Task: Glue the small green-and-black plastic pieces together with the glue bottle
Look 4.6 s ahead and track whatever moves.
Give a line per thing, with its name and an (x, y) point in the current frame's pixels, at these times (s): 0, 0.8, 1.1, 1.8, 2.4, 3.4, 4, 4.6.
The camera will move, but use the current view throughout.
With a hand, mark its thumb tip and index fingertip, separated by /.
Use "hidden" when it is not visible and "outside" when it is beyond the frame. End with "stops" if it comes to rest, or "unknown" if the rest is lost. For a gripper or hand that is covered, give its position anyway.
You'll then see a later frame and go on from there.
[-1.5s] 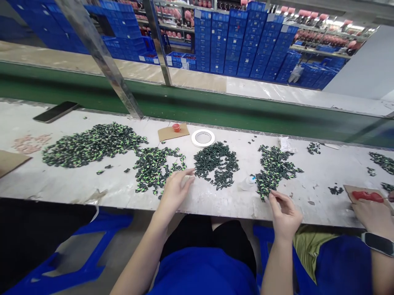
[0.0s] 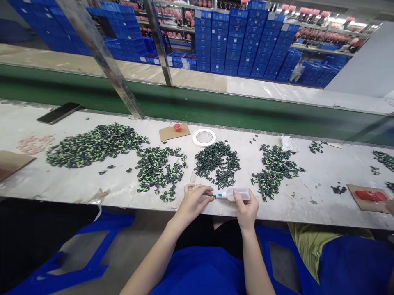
clear glue bottle with blue tip: (237, 194) (235, 196) (235, 196) (236, 196) (249, 185) (246, 180) stops
left hand: (212, 198)/(214, 192) (214, 197)/(210, 194) (213, 198)/(209, 194) (213, 198)/(209, 194) (212, 190)/(212, 188) (222, 191)/(223, 196) (213, 196)/(215, 197) (215, 195)/(220, 196)
right hand: (235, 190)/(236, 197) (232, 190)/(235, 199) (232, 190)/(235, 199) (233, 191)/(235, 200) (245, 188)/(255, 190) (225, 191)/(217, 195) (230, 193)/(227, 193) (220, 196)/(216, 197)

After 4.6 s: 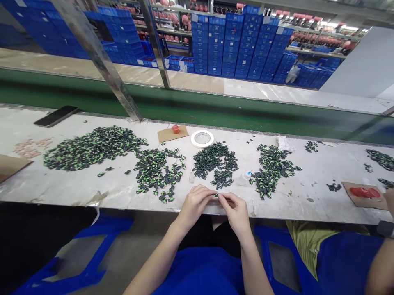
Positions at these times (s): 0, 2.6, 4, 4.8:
clear glue bottle with blue tip: (244, 179) (244, 179) (246, 179) (245, 188)
left hand: (214, 194)/(218, 195) (218, 201)/(220, 198) (188, 166)/(185, 169) (207, 194)/(210, 186)

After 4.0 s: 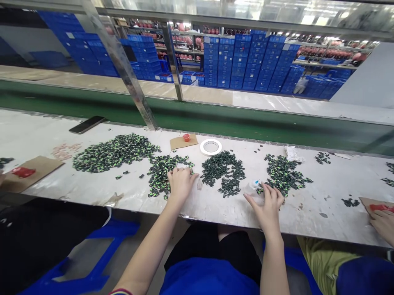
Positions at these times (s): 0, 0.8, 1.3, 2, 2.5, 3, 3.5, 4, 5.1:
clear glue bottle with blue tip: (253, 188) (252, 199) (240, 202) (238, 201) (238, 202) (237, 202) (248, 200) (250, 192) (251, 193)
left hand: (196, 174)/(193, 176) (213, 202)/(216, 195) (215, 201)/(216, 199) (215, 201)/(215, 200) (216, 201)/(215, 200) (216, 201)/(215, 200) (215, 201)/(216, 199) (217, 188)/(221, 189) (213, 201)/(218, 201)
right hand: (248, 194)/(259, 184) (246, 197)/(248, 196) (239, 198)/(238, 207) (237, 197)/(237, 207) (238, 197)/(238, 208) (237, 197)/(239, 210) (248, 196)/(247, 202) (243, 192)/(256, 189) (224, 201)/(222, 199)

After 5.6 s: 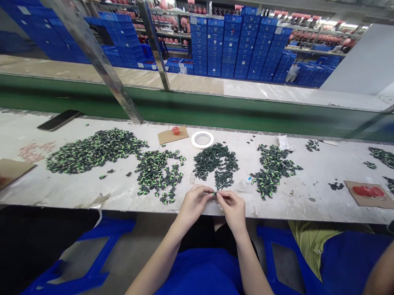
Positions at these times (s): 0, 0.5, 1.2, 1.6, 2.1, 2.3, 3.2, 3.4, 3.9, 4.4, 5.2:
clear glue bottle with blue tip: (244, 184) (244, 184) (244, 184) (244, 184) (247, 186) (246, 188) (247, 192) (240, 192) (229, 193) stops
small green-and-black plastic piece: (214, 193) (217, 198) (219, 202) (244, 200) hidden hidden hidden hidden hidden hidden hidden
small dark plastic piece: (216, 193) (218, 198) (221, 202) (245, 200) hidden hidden hidden hidden hidden hidden hidden
left hand: (211, 194)/(215, 193) (215, 199)/(217, 198) (216, 205)/(220, 203) (207, 192)/(208, 182) (177, 165)/(178, 166) (178, 164)/(181, 165) (205, 200)/(209, 191) (208, 202)/(206, 194) (206, 199)/(207, 191) (205, 199)/(206, 193) (206, 200)/(207, 197)
right hand: (217, 194)/(216, 195) (220, 199)/(219, 201) (218, 206)/(223, 195) (247, 201)/(247, 198) (240, 189)/(248, 181) (240, 189)/(246, 187) (246, 187)/(243, 193) (237, 188)/(237, 195) (226, 189)/(227, 195) stops

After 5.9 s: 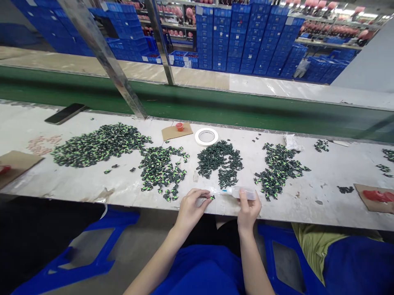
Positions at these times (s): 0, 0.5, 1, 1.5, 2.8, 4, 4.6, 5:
clear glue bottle with blue tip: (242, 193) (249, 186) (252, 188) stops
small green-and-black plastic piece: (212, 197) (214, 197) (214, 197) (214, 198) (217, 198) (220, 200) (221, 205) (227, 199)
small dark plastic piece: hidden hidden (215, 187) (222, 195) (219, 198) (221, 201) (223, 205) (228, 199)
left hand: (209, 198)/(211, 195) (200, 173)/(200, 173) (215, 185)/(213, 188) (214, 198)/(215, 196) (216, 200)/(218, 198) (216, 203)/(219, 189) (220, 206)/(219, 193) (223, 200)/(226, 198)
right hand: (240, 188)/(240, 193) (242, 186)/(257, 179) (225, 202)/(230, 197) (224, 195)/(221, 191) (221, 201)/(219, 198) (223, 206)/(223, 192) (223, 209)/(226, 202) (228, 201)/(233, 193)

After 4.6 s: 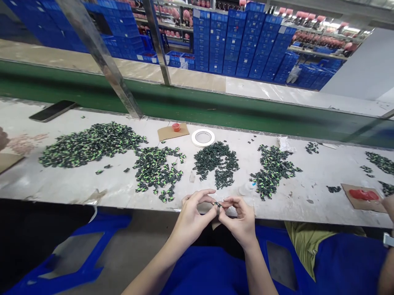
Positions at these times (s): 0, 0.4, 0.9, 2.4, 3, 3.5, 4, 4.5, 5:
clear glue bottle with blue tip: (247, 188) (247, 188) (247, 188) (250, 192) (234, 194) stops
small green-and-black plastic piece: (218, 205) (224, 199) (223, 200) hidden hidden hidden hidden hidden hidden
small dark plastic piece: (219, 205) (225, 199) (224, 200) hidden hidden hidden hidden hidden hidden
left hand: (216, 206)/(216, 193) (220, 199)/(223, 197) (220, 199)/(224, 199) (212, 194)/(212, 196) stops
right hand: (220, 209)/(222, 201) (225, 200)/(230, 192) (223, 202)/(227, 194) (245, 196)/(248, 191) (234, 190)/(234, 198) stops

